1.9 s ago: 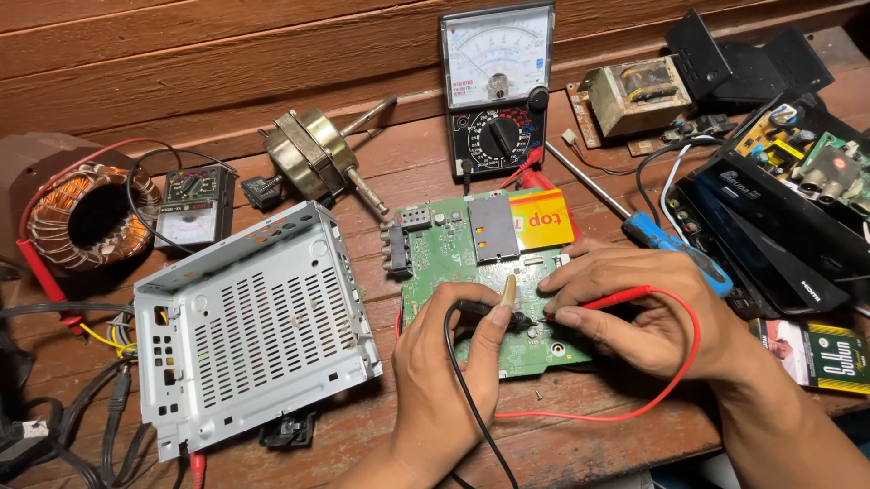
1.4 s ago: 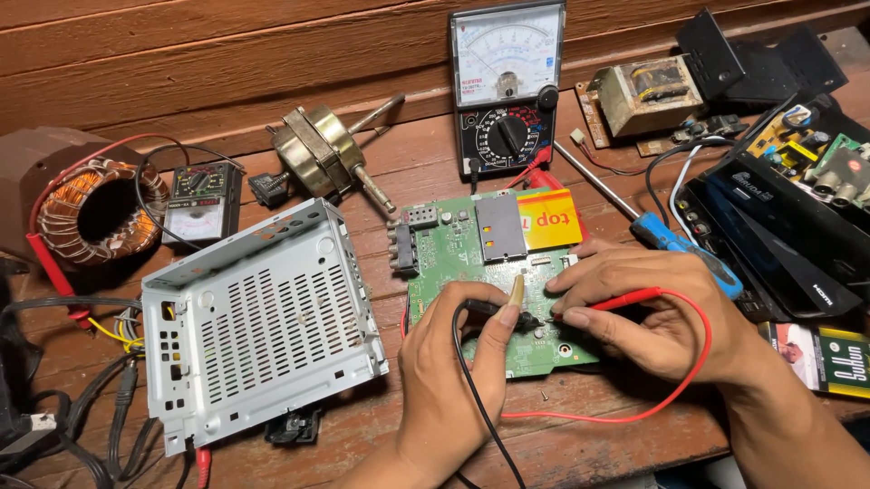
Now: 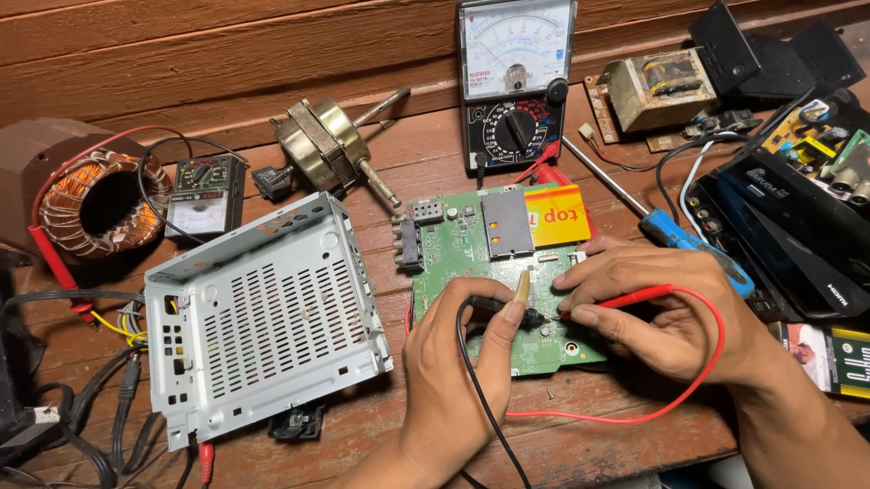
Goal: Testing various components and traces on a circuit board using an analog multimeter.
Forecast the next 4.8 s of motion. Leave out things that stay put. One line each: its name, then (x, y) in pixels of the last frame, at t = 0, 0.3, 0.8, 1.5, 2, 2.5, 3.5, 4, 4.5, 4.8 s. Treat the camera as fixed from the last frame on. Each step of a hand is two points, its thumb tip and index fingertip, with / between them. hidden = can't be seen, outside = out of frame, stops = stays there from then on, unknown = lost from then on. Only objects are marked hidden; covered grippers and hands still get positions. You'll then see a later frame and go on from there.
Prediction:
black multimeter probe: (506, 308) (469, 292) (453, 290) (438, 282) (420, 283) (429, 284) stops
red multimeter probe: (624, 300) (623, 295) (610, 293) (552, 301) (546, 287) stops
left hand: (510, 305)/(508, 307) (466, 290)/(471, 288) (451, 287)/(457, 285) (435, 273)/(449, 281) (412, 282)/(428, 280) (423, 279)/(433, 285) (427, 277)/(439, 282) stops
right hand: (581, 310)/(574, 316) (582, 304)/(572, 305) (567, 293)/(558, 288) (523, 305)/(514, 298) (516, 288)/(513, 284) stops

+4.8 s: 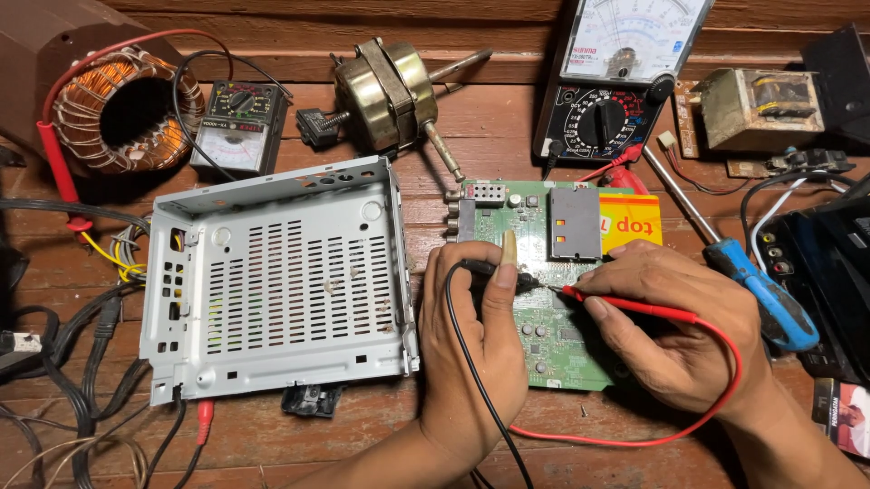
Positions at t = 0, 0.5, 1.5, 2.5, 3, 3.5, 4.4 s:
red multimeter probe: (628, 304) (628, 304) (629, 304) (628, 305) (628, 305) (628, 304) (678, 294)
left hand: (496, 267)/(504, 277) (497, 267)/(502, 275) (498, 265)/(503, 276) (497, 266)/(502, 278) (496, 265)/(503, 276) (496, 265)/(504, 279) (638, 419)/(656, 424)
right hand: (595, 302)/(585, 294) (597, 301)/(586, 294) (596, 301)/(585, 294) (597, 303)/(585, 292) (597, 302)/(585, 292) (597, 301)/(587, 293) (640, 275)/(632, 270)

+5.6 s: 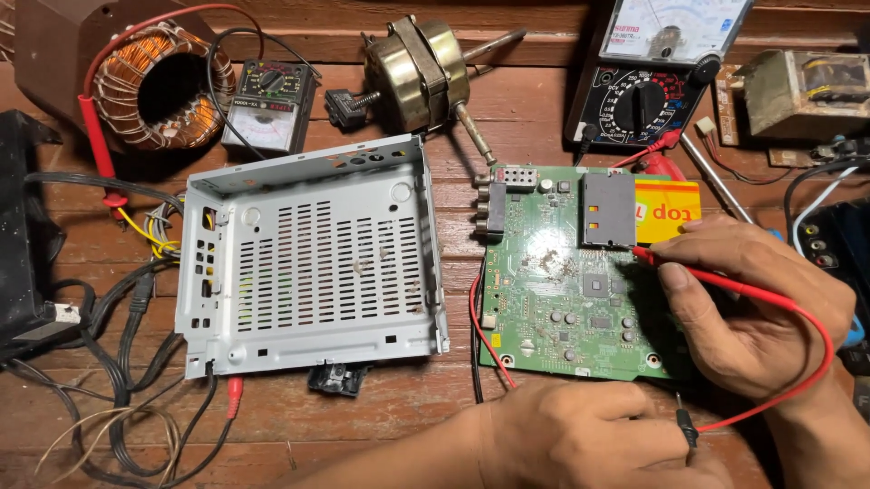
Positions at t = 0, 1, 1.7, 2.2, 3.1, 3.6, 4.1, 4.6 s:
black multimeter probe: (688, 435) (552, 251) (569, 265) (547, 253) (541, 259) stops
red multimeter probe: (707, 277) (723, 276) (733, 326) (724, 317) (694, 317) stops
green circuit board: (576, 270) (576, 270) (576, 270) (589, 271) (599, 266) stops
left hand: (684, 459)/(672, 468) (559, 244)/(564, 258) (573, 253)/(566, 268) (549, 237)/(546, 252) (539, 246)/(536, 256) (545, 250)/(541, 260) stops
right hand: (672, 257)/(665, 252) (687, 256)/(685, 250) (693, 313)/(678, 322) (689, 301)/(676, 313) (659, 308)/(645, 313) stops

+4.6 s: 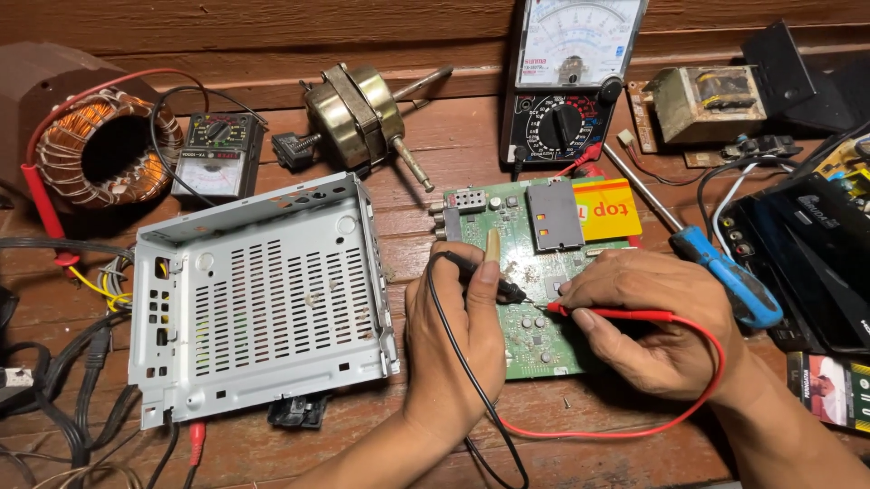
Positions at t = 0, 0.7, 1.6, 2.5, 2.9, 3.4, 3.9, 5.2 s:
red multimeter probe: (610, 312) (610, 312) (610, 313) (606, 315) (607, 315) (605, 314) (606, 314) (622, 280)
right hand: (582, 312)/(572, 311) (582, 312)/(574, 313) (582, 312)/(572, 311) (576, 313)/(571, 314) (580, 314)/(570, 313) (578, 313)/(569, 312) (579, 313)/(569, 312) (591, 271)/(587, 273)

